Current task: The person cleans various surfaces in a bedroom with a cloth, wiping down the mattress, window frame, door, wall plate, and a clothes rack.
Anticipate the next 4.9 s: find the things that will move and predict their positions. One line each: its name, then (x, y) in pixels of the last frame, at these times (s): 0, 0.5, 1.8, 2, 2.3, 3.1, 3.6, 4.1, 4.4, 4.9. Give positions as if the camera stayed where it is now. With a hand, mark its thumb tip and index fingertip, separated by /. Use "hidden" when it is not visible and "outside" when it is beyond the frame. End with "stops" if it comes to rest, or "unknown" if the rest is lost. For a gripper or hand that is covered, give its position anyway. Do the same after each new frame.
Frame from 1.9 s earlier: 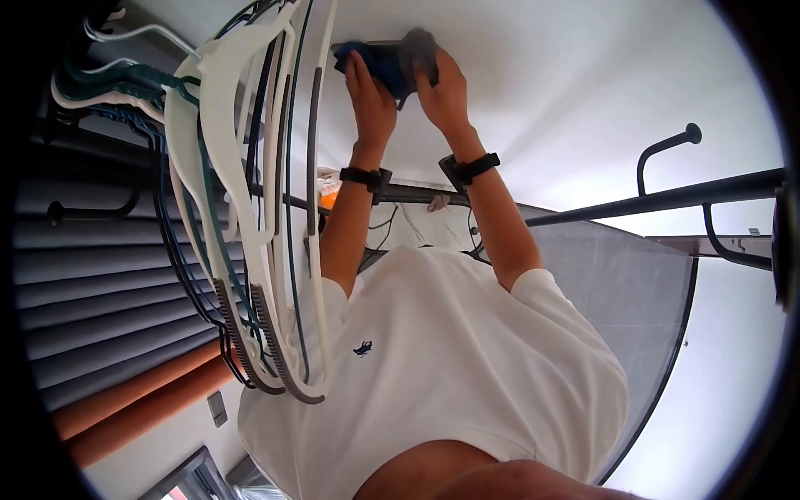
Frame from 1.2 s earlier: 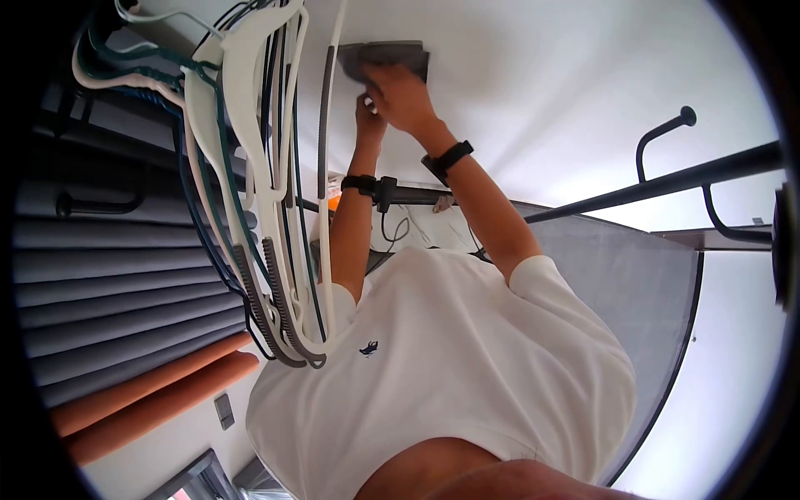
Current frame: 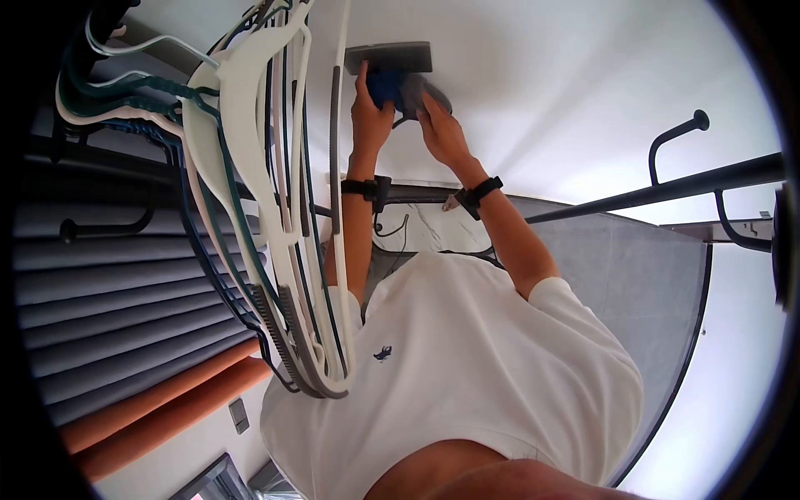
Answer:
blue and gray cleaning cloth: (402, 91) (400, 90) (400, 86) (402, 83) (403, 89) (398, 104) (411, 100) (414, 85) (423, 79) (410, 71)
left hand: (387, 95)/(366, 62) (381, 92)/(367, 61) (382, 89)/(371, 61) (384, 87)/(373, 60) (387, 95)/(376, 67) (394, 109)/(387, 77) (403, 99)/(395, 72) (398, 99)/(387, 65) (400, 87)/(391, 55) (380, 78)/(366, 77)
right hand: (421, 110)/(421, 86) (425, 100)/(427, 79) (427, 86)/(425, 67) (427, 83)/(426, 64) (423, 88)/(421, 70) (412, 103)/(401, 86) (417, 101)/(410, 80) (427, 87)/(429, 62) (438, 79)/(446, 60) (435, 75)/(463, 51)

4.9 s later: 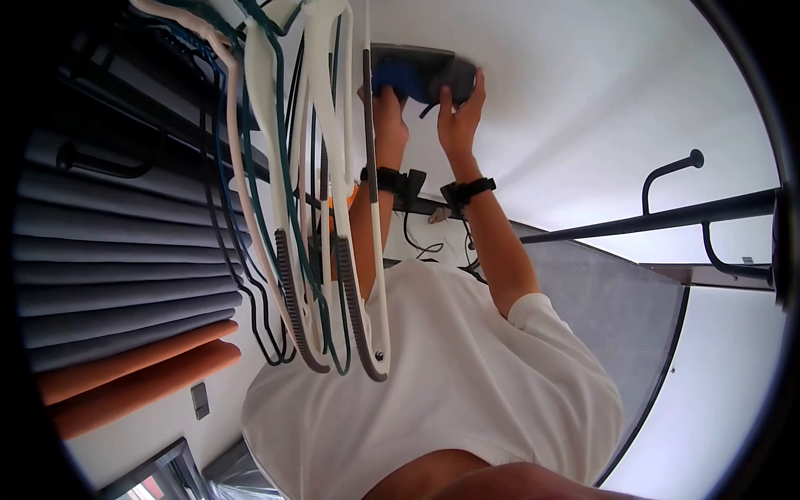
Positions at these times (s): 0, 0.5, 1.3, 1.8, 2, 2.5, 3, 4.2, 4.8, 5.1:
blue and gray cleaning cloth: (421, 80) (409, 86) (448, 112) (432, 150) (478, 194) (616, 257) (621, 234) (623, 225) (667, 212) (639, 215)
left hand: (391, 82)/(377, 79) (388, 96)/(376, 89) (436, 77)/(432, 62) (389, 98)/(390, 89) (431, 131)/(427, 125) (603, 205)/(614, 223) (602, 221)/(604, 216) (594, 242)/(586, 225) (633, 243)/(628, 213) (617, 243)/(609, 224)
right hand: (445, 87)/(476, 68) (443, 100)/(446, 81) (459, 162)/(457, 165) (431, 186)/(433, 184) (490, 222)/(491, 225) (638, 269)/(631, 261) (614, 238)/(624, 224) (632, 241)/(640, 232) (645, 232)/(674, 217) (633, 210)/(653, 196)

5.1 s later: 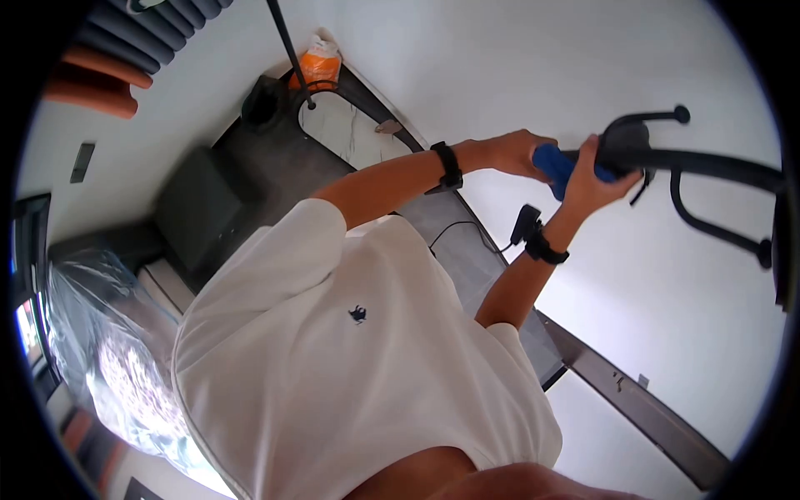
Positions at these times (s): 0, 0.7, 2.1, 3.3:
blue and gray cleaning cloth: (592, 160) (477, 163) (285, 299) (98, 291)
left hand: (547, 183)/(548, 159) (452, 176)/(456, 157) (276, 316)/(262, 298) (99, 292)/(91, 285)
right hand: (589, 130)/(622, 144) (475, 156)/(484, 150) (299, 298)/(287, 278) (109, 314)/(115, 299)

